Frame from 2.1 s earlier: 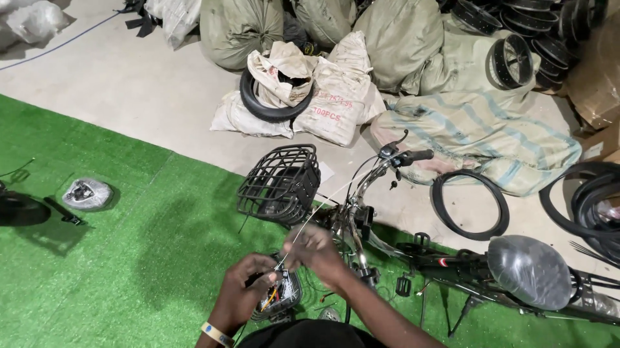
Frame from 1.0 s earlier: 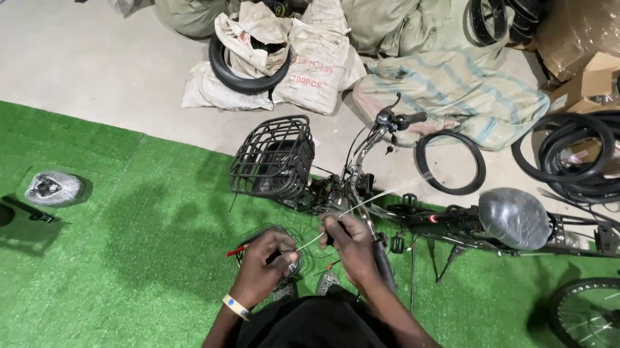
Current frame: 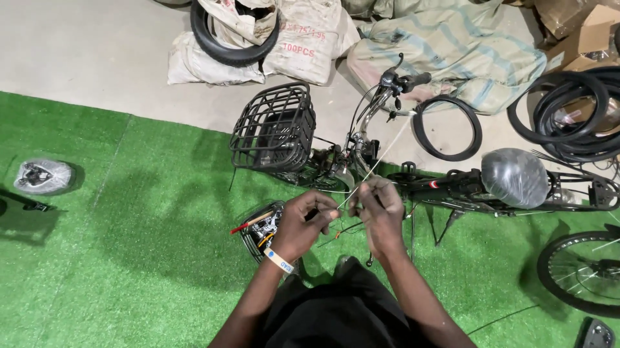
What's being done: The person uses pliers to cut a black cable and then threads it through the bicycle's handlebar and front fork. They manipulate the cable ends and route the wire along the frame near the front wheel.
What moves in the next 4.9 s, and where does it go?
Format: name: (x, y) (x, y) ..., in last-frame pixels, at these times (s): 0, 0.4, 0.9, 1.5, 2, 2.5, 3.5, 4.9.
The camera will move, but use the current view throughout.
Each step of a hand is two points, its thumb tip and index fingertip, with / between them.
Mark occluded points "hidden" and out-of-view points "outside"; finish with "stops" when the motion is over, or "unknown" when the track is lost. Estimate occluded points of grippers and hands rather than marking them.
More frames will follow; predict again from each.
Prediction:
black brake cable with silver inner wire: (338, 209) (364, 213) (421, 232) (476, 203) (481, 180) (463, 170) (377, 166) (362, 159)
left hand: (335, 212)/(336, 203) (363, 217)/(366, 209) (421, 239)/(418, 227) (478, 198)/(456, 173) (473, 202)/(473, 206) (445, 189)/(449, 190) (334, 196)/(322, 198) (314, 190)/(311, 186)
right hand: (362, 186)/(363, 185) (396, 189)/(386, 185) (429, 226)/(421, 223) (476, 215)/(460, 218) (481, 179)/(477, 177) (456, 176)/(450, 174) (378, 176)/(375, 177) (370, 177)/(368, 179)

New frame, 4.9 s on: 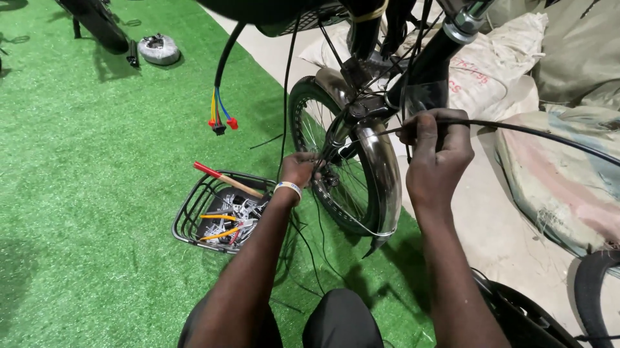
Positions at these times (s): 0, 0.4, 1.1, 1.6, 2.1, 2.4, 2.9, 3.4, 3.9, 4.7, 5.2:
black brake cable with silver inner wire: (441, 122) (442, 127) (443, 126) (415, 128) (415, 139) (413, 144) (413, 112) (389, 145) (422, 130) (452, 105) (463, 59)
left hand: (316, 163)/(318, 156) (320, 164)/(327, 161) (319, 166)/(328, 161) (332, 171)/(332, 169) (331, 175)/(334, 174) (329, 178)/(334, 181) (331, 180)/(331, 181) (332, 180)/(332, 177) (329, 168)/(329, 166) (330, 171)/(330, 169) (324, 177)/(328, 165)
right hand: (432, 111)/(424, 120) (430, 117)/(423, 125) (427, 114)/(419, 123) (384, 119)/(380, 125) (377, 156)/(373, 157) (372, 144)/(366, 144) (361, 135)/(362, 138) (347, 150)/(350, 160) (390, 123)/(379, 128) (413, 98)/(409, 105) (419, 66)/(418, 72)

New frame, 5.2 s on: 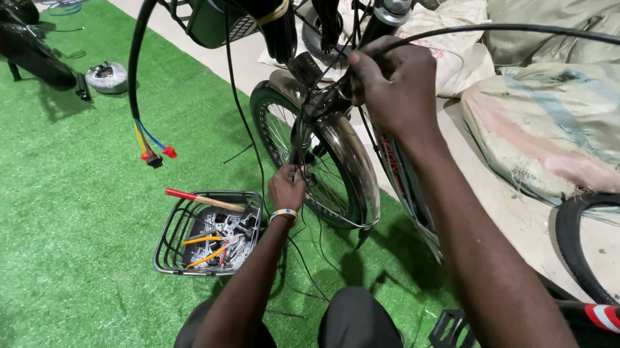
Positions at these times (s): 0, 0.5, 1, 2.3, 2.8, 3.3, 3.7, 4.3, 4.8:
black brake cable with silver inner wire: (399, 43) (401, 55) (409, 58) (400, 78) (424, 61) (447, 94) (442, 130) (266, 149) (163, 33)
left hand: (294, 182)/(296, 169) (298, 188)/(303, 182) (302, 175)/(299, 173) (298, 181)/(299, 173) (291, 171)/(289, 168) (303, 132)/(322, 126) (201, 117)/(204, 111) (244, 163)/(243, 158) (129, 68)/(88, 45)
right hand: (350, 58)/(351, 64) (348, 75)/(350, 79) (359, 74)/(357, 82) (363, 75)/(357, 77) (392, 40)/(379, 67) (578, 13)/(559, 20) outside/(553, 55) (231, 110)/(211, 121) outside

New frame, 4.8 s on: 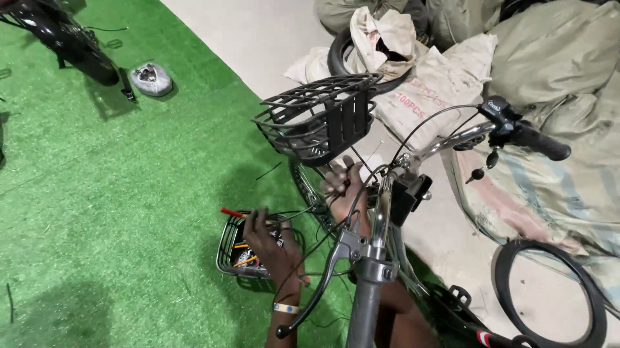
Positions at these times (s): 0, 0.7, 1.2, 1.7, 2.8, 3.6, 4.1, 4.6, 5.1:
black brake cable with silver inner wire: (302, 212) (352, 177) (327, 143) (386, 97) (418, 50) (383, 154) (380, 177) (390, 172) (393, 170)
left hand: (283, 224)/(265, 212) (317, 179)/(310, 186) (316, 202)/(292, 159) (369, 112)/(371, 108) (420, 54)/(425, 65) (339, 182)/(344, 189) (346, 200)/(342, 211) (381, 181)/(381, 193) (384, 175)/(387, 180)
right hand: (341, 166)/(321, 166) (413, 164)/(430, 162) (402, 101)/(400, 104) (411, 64)/(408, 69) (449, 57)/(440, 58) (435, 107)/(422, 109) (412, 145)/(420, 158) (413, 162)/(416, 169) (405, 168)/(412, 174)

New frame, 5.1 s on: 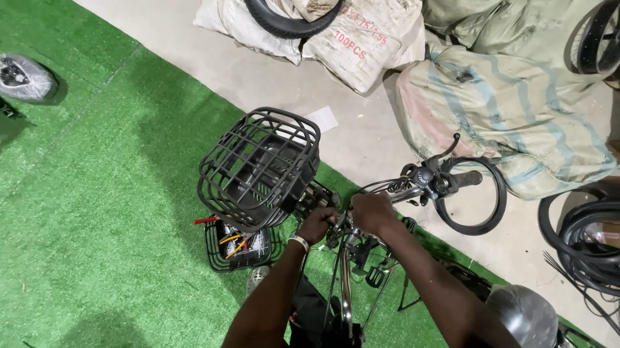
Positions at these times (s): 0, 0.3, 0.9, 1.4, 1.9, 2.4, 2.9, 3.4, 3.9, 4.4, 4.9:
left hand: (336, 218)/(339, 224) (331, 208)/(338, 209) (337, 209)/(338, 215) (337, 215)/(340, 218) (336, 219)/(338, 215) (330, 248)/(334, 250) (318, 232)/(324, 222) (325, 217)/(331, 216) (329, 218)/(335, 215) (333, 224)/(336, 218) (332, 222)/(332, 215)
right hand: (352, 216)/(359, 217) (352, 216)/(357, 216) (351, 218)/(358, 220) (355, 219)/(364, 224) (362, 218)/(366, 216) (379, 218)/(373, 204) (384, 204)/(375, 197) (387, 207)/(375, 204) (383, 207)/(374, 206) (393, 205)/(382, 203) (425, 213)/(426, 206)

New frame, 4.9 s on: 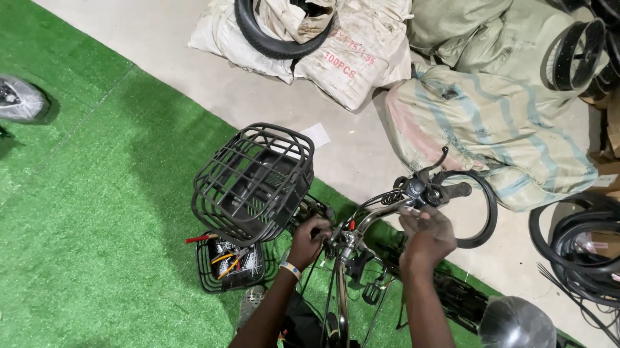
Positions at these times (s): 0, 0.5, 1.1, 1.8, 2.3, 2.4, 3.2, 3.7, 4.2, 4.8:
black brake cable with silver inner wire: (349, 222) (349, 222) (344, 228) (343, 226) (354, 211) (359, 208) (376, 191) (379, 189) (388, 170) (373, 155)
left hand: (331, 231)/(331, 224) (330, 251)/(329, 239) (321, 238)/(324, 233) (332, 250)/(324, 241) (325, 252)/(326, 239) (316, 260)/(321, 244) (324, 226)/(330, 227) (376, 194)/(374, 190) (384, 174)/(390, 169) (398, 99)/(406, 91)
right hand: (424, 218)/(424, 211) (371, 213)/(373, 205) (381, 228)/(385, 227) (363, 220)/(363, 217) (378, 199)/(377, 201) (391, 187)/(387, 184) (364, 214)/(364, 216) (456, 182)/(453, 180) (418, 150)/(413, 135) (422, 132)/(415, 130)

